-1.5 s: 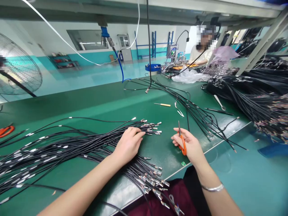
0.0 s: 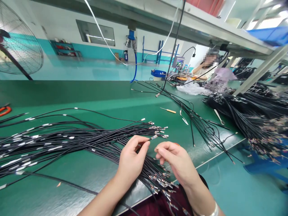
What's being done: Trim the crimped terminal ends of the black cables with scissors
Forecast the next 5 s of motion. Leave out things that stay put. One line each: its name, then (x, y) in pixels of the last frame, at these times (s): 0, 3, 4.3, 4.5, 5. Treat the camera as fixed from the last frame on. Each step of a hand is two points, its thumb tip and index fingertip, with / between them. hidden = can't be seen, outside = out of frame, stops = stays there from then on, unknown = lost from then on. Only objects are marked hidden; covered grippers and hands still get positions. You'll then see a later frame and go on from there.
thin white strip: (183, 118) (174, 117) (150, 140) (151, 148) (153, 145)
right hand: (159, 150)/(158, 152) (173, 118)/(170, 120) (153, 141)/(149, 136) (154, 143)/(148, 139) (149, 147)/(146, 141)

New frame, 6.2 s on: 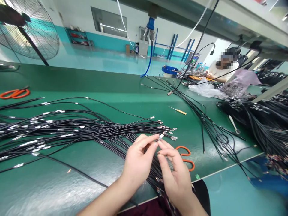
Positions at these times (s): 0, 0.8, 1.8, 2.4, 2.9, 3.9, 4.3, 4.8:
black cable with metal terminal: (158, 139) (166, 148) (169, 149) (166, 150) (165, 146) (162, 143) stops
left hand: (158, 144)/(161, 137) (161, 152)/(168, 153) (161, 155)/(171, 153) (163, 150)/(168, 153) (162, 148)/(162, 152) (161, 145)/(159, 152) (162, 143)/(160, 152) (161, 143)/(158, 158)
right hand: (161, 158)/(158, 156) (167, 154)/(168, 159) (168, 153)/(169, 159) (166, 154)/(167, 158) (167, 152)/(166, 155) (166, 146)/(163, 150) (164, 144)/(163, 148) (163, 145)/(162, 148)

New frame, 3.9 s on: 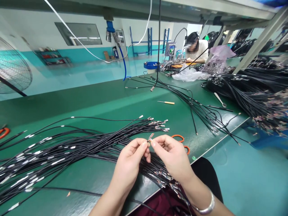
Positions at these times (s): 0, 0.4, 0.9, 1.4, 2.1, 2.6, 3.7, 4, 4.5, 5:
thin white strip: hidden hidden hidden (161, 145) (160, 145) (191, 146) (175, 152) (209, 130) (172, 108) (172, 108)
black cable with metal terminal: (149, 140) (148, 139) (147, 139) (146, 142) (147, 147) (157, 149) (167, 152) (169, 162) (164, 158) (158, 149)
left hand: (148, 143)/(148, 150) (147, 140)/(147, 150) (146, 141)/(146, 156) (145, 143)/(141, 161) (148, 149)/(141, 166) (159, 152)/(163, 144) (162, 160)/(172, 151) (166, 162)/(173, 165) (168, 171)/(172, 177) (156, 149)/(159, 147)
right hand: (152, 142)/(152, 146) (150, 141)/(150, 145) (148, 142)/(149, 145) (148, 144)/(148, 146) (148, 149)/(148, 149) (187, 129)/(186, 130) (179, 154)/(176, 154) (197, 108)/(194, 104) (179, 115)/(173, 114) (188, 142)/(183, 140)

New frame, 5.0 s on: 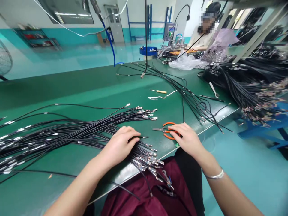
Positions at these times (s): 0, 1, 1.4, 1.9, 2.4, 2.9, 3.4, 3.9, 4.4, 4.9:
orange-handled scissors: (167, 130) (167, 130) (167, 130) (167, 130) (167, 130) (167, 130) (167, 130) (170, 131) (172, 132) (159, 146)
black cable with metal terminal: (152, 119) (152, 119) (153, 119) (144, 128) (143, 132) (144, 130) (140, 127) (139, 127) (139, 128) (141, 131)
left hand: (139, 138)/(142, 136) (144, 138)/(145, 142) (141, 135)/(145, 135) (140, 131)/(145, 124) (140, 134)/(145, 133) (143, 132)/(147, 131) (140, 130)/(142, 131) (139, 129)/(142, 127) (138, 129)/(143, 128) (140, 131)/(145, 132)
right hand: (172, 131)/(168, 129) (159, 143)/(160, 150) (155, 120)/(153, 120) (148, 127)/(150, 125) (145, 130)/(148, 127) (148, 129)/(149, 125) (141, 124)/(144, 121) (150, 124)/(149, 122) (172, 133)/(169, 126) (152, 143)/(149, 150)

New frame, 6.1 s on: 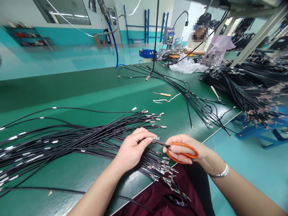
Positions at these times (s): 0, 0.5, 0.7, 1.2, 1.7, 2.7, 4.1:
orange-handled scissors: (176, 151) (177, 150) (177, 151) (171, 146) (163, 163) (170, 169) (172, 170)
black cable with metal terminal: (153, 139) (154, 139) (154, 139) (153, 141) (151, 154) (148, 156) (149, 156)
left hand: (153, 138)/(158, 140) (153, 138)/(159, 139) (153, 138)/(159, 141) (151, 142)/(153, 143) (154, 153)/(155, 156) (150, 157)/(150, 161) (151, 157)/(151, 161)
right hand: (168, 148)/(165, 153) (167, 148)/(164, 152) (170, 150)/(165, 153) (157, 143)/(160, 136) (152, 158)/(156, 148) (163, 169)/(165, 164) (161, 169)/(169, 172)

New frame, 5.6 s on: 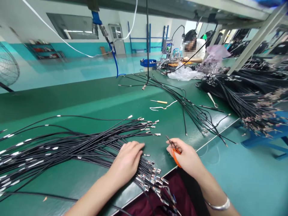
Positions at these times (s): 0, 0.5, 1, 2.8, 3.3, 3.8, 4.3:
orange-handled scissors: (175, 152) (172, 141) (156, 140) hidden hidden hidden (147, 133)
black cable with metal terminal: hidden hidden (140, 130) (134, 135) (137, 134) (138, 138) (133, 142)
left hand: (141, 152)/(146, 147) (136, 133)/(138, 133) (135, 133)/(141, 132) (134, 137)/(138, 138) (134, 141)/(139, 139) (136, 144)/(140, 140) (130, 143)/(133, 144)
right hand: (168, 148)/(167, 144) (164, 135)/(165, 132) (147, 135)/(152, 129) unknown

